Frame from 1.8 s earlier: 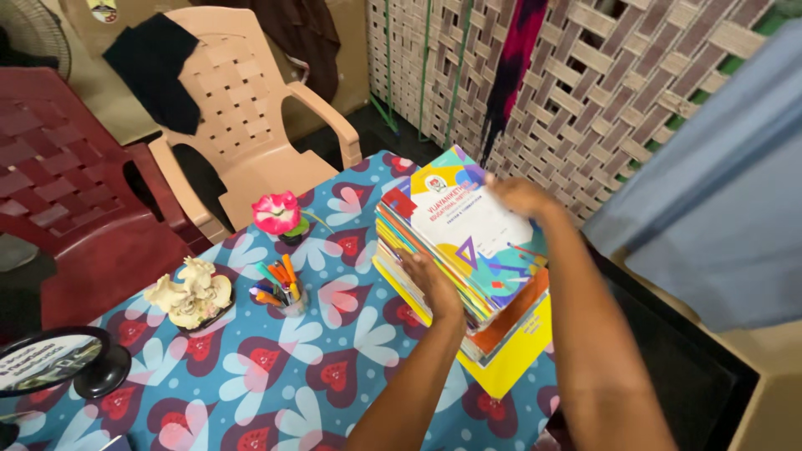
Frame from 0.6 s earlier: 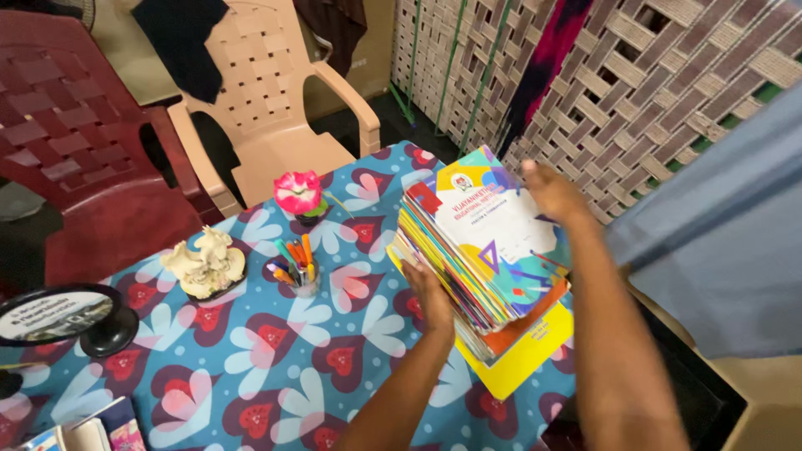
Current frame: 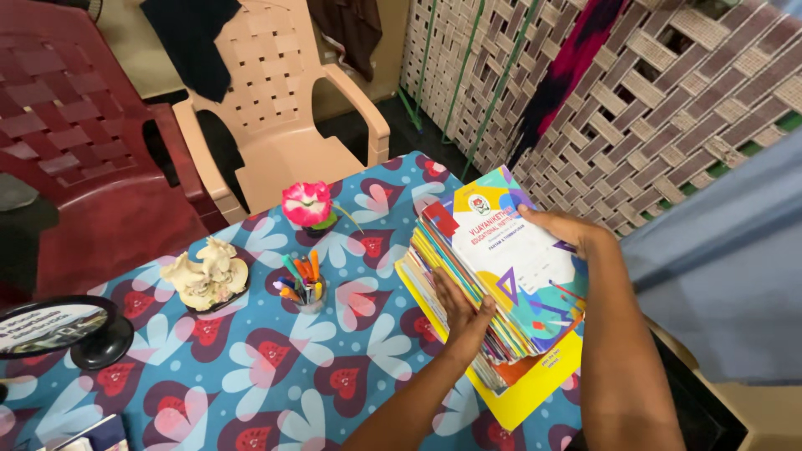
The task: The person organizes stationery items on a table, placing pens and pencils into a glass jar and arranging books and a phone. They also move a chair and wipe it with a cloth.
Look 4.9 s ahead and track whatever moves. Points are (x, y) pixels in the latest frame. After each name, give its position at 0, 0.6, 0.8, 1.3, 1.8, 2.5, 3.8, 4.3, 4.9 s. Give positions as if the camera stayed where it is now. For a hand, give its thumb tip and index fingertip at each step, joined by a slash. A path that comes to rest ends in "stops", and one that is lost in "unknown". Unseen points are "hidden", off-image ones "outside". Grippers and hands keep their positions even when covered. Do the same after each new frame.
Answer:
tall stack of colourful notebooks: (499, 273) (496, 259) (504, 264) (496, 262) (503, 256) (496, 271) stops
left hand: (491, 300)/(437, 270) (490, 302)/(439, 264) (535, 308)/(491, 251) (436, 202)/(422, 193) (434, 201)/(432, 204) (576, 311)/(556, 251) outside outside outside
right hand: (522, 212)/(521, 233) (591, 218)/(590, 234) (643, 297)/(618, 286) (565, 337)/(562, 305) (554, 327)/(559, 303) (625, 310)/(616, 291) outside outside outside

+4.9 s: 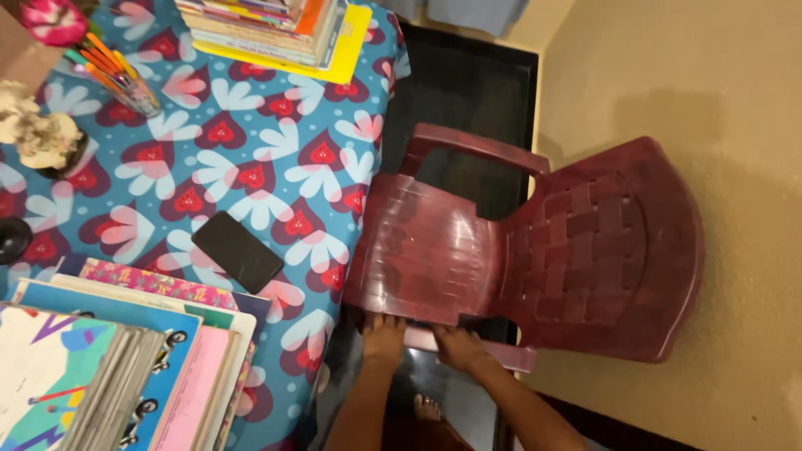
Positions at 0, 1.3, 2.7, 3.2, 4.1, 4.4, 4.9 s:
dark maroon plastic armchair: (495, 261) (369, 243) (369, 243) (369, 243) (369, 243) (369, 243) hidden
black smartphone: (237, 252) (237, 252) (222, 257) (219, 259) (200, 274) stops
left hand: (400, 338)/(403, 318) (407, 298)/(401, 291) (237, 314)/(232, 305) (241, 319)/(236, 307) outside outside outside
right hand: (441, 357)/(435, 327) (403, 235)/(426, 234) (241, 290)/(227, 243) (238, 288)/(219, 248) outside outside outside

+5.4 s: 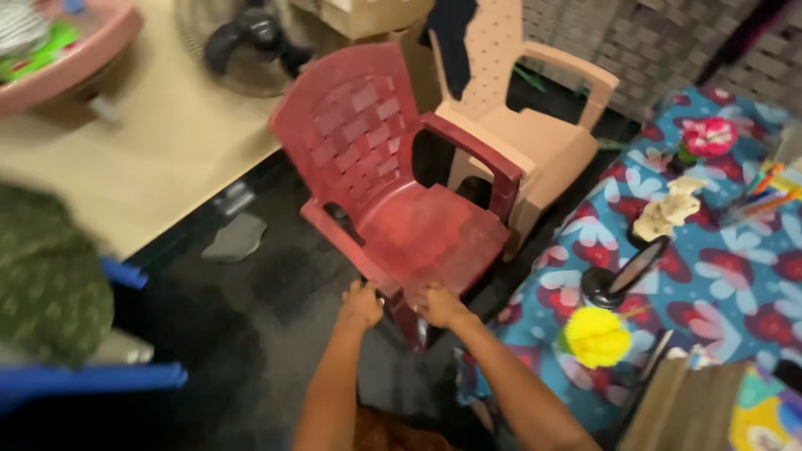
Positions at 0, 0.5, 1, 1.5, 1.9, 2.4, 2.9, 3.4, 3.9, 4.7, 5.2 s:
red-maroon plastic armchair: (395, 200) (375, 190) (382, 195) (386, 197) (388, 207) (413, 199) stops
black cloth: (449, 38) (449, 38) (449, 38) (449, 38) (449, 38) (449, 38) (449, 38) (449, 38) (449, 38) (446, 48) (453, 56)
left hand: (380, 298)/(371, 280) (333, 257)/(349, 247) (341, 275)/(362, 271) (346, 276)/(368, 273) (353, 281)/(369, 280) (356, 181)/(364, 174) (351, 71)/(358, 67) (431, 53)/(439, 42) (443, 47)/(441, 35) (457, 35)/(462, 43) (463, 55)/(462, 64)
right hand: (414, 303)/(413, 291) (369, 295)/(383, 273) (380, 320)/(392, 299) (388, 322)/(397, 303) (387, 330)/(397, 306) (385, 205)/(399, 198) (392, 112)/(401, 113) (415, 67)/(424, 67) (423, 87)/(432, 89) (425, 57)/(450, 43) (439, 64)/(456, 54)

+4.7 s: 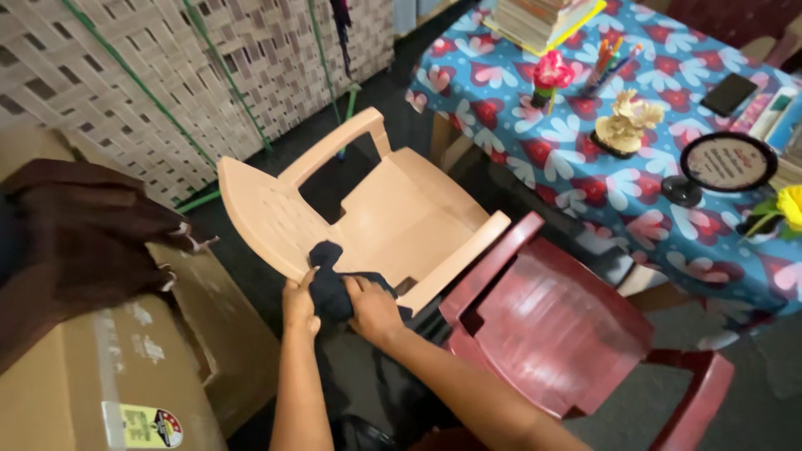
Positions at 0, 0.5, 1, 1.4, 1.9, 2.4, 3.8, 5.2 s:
peach plastic armchair: (351, 232) (358, 222) (366, 219) (361, 216) (357, 214) (357, 214) (357, 214) hidden
black cloth: (336, 286) (349, 276) (352, 272) (358, 275) (473, 305) outside outside outside
left hand: (317, 266)/(314, 261) (328, 262)/(333, 266) (327, 260)/(333, 263) (333, 263)/(333, 259) (330, 291)/(340, 287) (480, 396)/(454, 376) (793, 383)/(786, 332) outside
right hand: (355, 322)/(348, 279) (370, 301)/(363, 272) (371, 304)/(366, 279) (378, 309)/(372, 278) (488, 321)/(486, 301) (677, 434)/(680, 415) outside outside

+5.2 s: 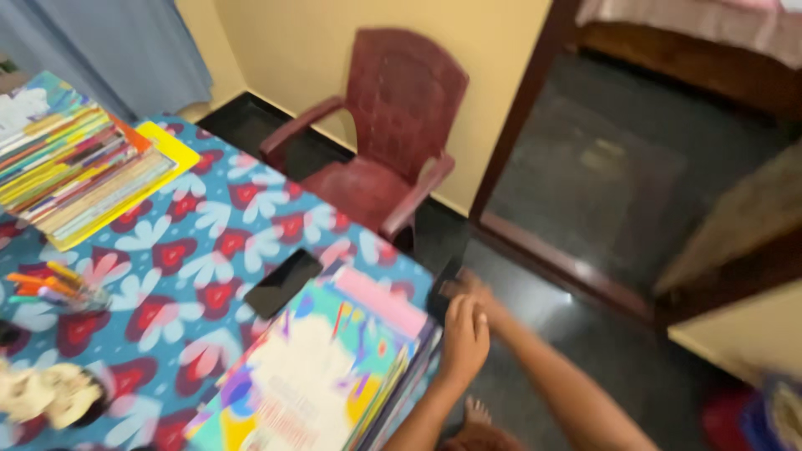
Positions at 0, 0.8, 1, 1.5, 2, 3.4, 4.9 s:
black cloth: (445, 291) (418, 184) (397, 172) (321, 164) (351, 167) (432, 188) (271, 153)
left hand: (481, 319)/(481, 304) (431, 228)/(417, 219) (386, 227)/(370, 229) (350, 239)/(334, 233) (350, 235)/(335, 233) (406, 243)/(382, 237) (336, 192)/(326, 191)
right hand: (471, 302)/(451, 282) (424, 175)/(415, 162) (399, 172)/(400, 152) (318, 180)/(318, 164) (359, 184)/(349, 174) (450, 186)/(437, 191) (265, 165)/(257, 161)

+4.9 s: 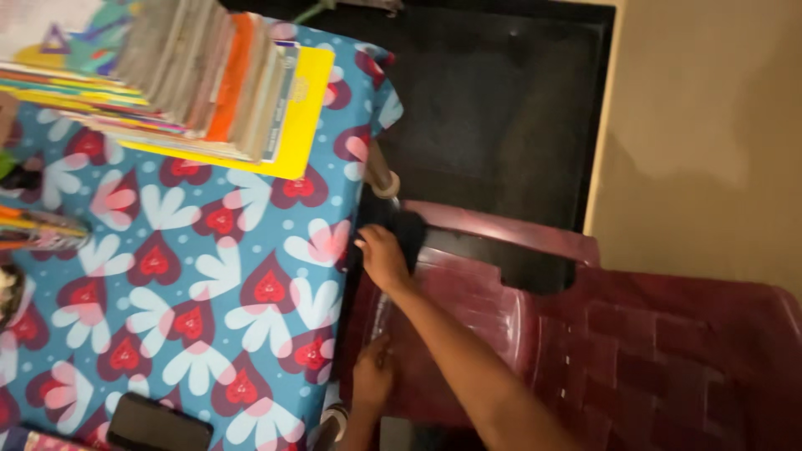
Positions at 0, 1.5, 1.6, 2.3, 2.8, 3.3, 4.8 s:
black cloth: (391, 232) (308, 317) (298, 346) outside outside (163, 433) (108, 336)
left hand: (386, 354)/(386, 336) (298, 419)/(281, 384) outside/(285, 423) outside outside outside/(164, 437) (104, 371)/(58, 350)
right hand: (365, 242)/(362, 229) (302, 358)/(289, 329) (299, 388)/(284, 358) outside/(272, 428) outside outside (110, 356)/(74, 336)

